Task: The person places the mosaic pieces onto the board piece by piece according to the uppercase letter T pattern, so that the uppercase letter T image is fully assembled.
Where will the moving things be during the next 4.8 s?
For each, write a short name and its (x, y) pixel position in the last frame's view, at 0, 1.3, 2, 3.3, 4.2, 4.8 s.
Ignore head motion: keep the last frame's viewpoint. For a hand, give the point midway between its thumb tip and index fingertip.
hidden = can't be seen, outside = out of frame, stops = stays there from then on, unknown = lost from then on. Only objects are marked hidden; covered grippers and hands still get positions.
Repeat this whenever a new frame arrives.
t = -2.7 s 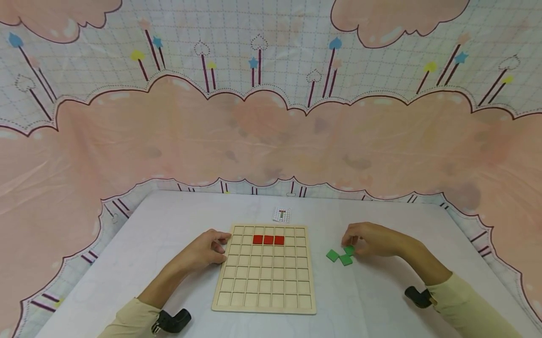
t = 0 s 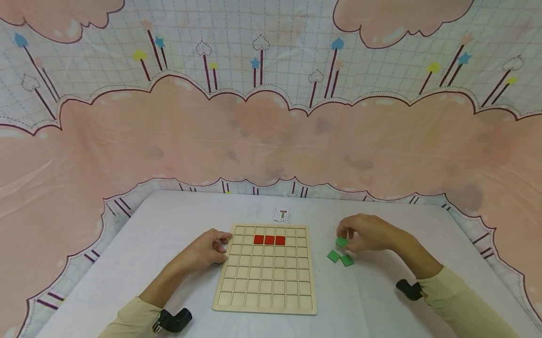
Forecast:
green square mosaic tile: (341, 242) (312, 236) (299, 238) (279, 243) (270, 246) (269, 249)
right hand: (335, 245) (306, 239) (292, 240) (273, 245) (264, 248) (263, 250)

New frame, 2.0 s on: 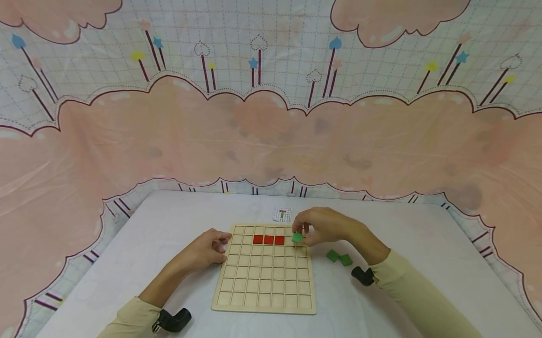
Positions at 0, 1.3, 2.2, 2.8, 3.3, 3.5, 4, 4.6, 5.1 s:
green square mosaic tile: (298, 238) (278, 242) (269, 246) stops
right hand: (291, 240) (272, 244) (264, 247) (263, 250) (263, 249) (265, 248) (278, 244) (291, 243) (303, 247)

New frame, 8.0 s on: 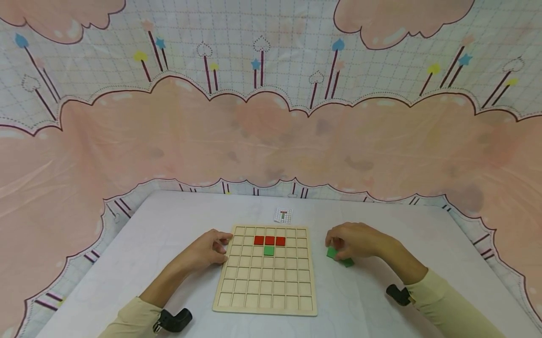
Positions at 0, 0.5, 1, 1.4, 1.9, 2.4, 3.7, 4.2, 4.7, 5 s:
green square mosaic tile: (331, 253) (330, 253) (329, 253) (329, 254) (328, 253) (323, 249) (303, 247) (295, 248) (289, 249) (285, 250)
right hand: (325, 255) (324, 255) (325, 255) (325, 255) (324, 255) (318, 251) (297, 249) (289, 250) (283, 251) (280, 252)

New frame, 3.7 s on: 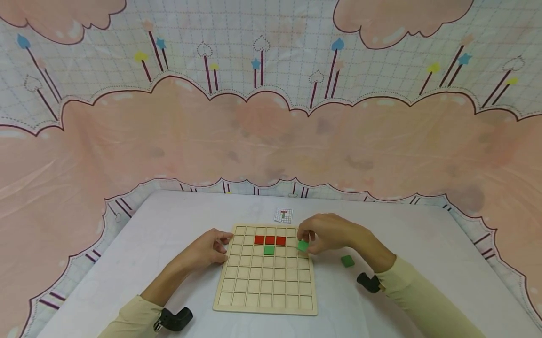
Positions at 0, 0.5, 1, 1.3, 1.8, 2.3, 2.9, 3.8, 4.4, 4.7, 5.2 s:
green square mosaic tile: (303, 246) (295, 247) (289, 248) (286, 249) (281, 252) (275, 256) (269, 260) stops
right hand: (297, 248) (289, 249) (283, 250) (280, 251) (275, 253) (269, 257) (264, 260) (276, 257) (291, 254) (299, 255) (312, 257)

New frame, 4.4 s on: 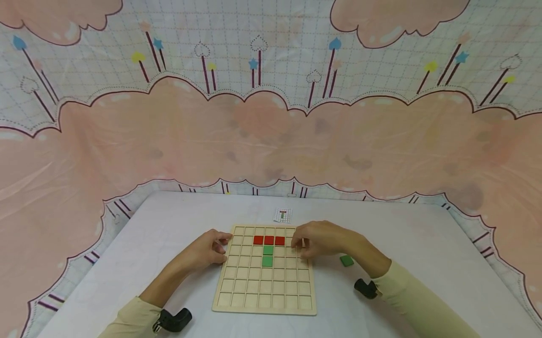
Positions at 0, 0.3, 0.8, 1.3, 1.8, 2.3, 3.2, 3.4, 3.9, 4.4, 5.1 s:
green square mosaic tile: (346, 260) (346, 260) (346, 260) (346, 260) (346, 260) (346, 261) (344, 260) (344, 259) (339, 257) (328, 254) (312, 253)
right hand: (290, 254) (298, 254) (312, 256) (326, 259) (339, 261) (340, 262) (338, 262) (338, 262) (334, 258) (323, 255) (307, 254)

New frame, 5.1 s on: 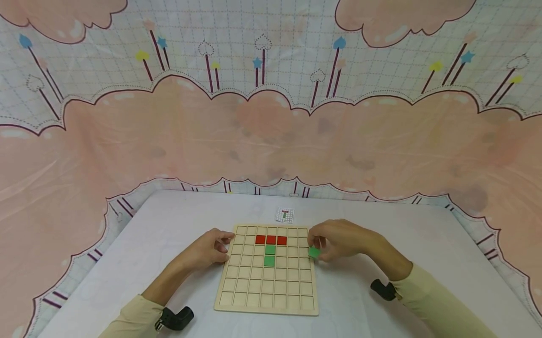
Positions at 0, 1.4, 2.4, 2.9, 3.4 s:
green square mosaic tile: (314, 253) (285, 255) (270, 270) stops
right hand: (309, 254) (280, 257) (266, 271) stops

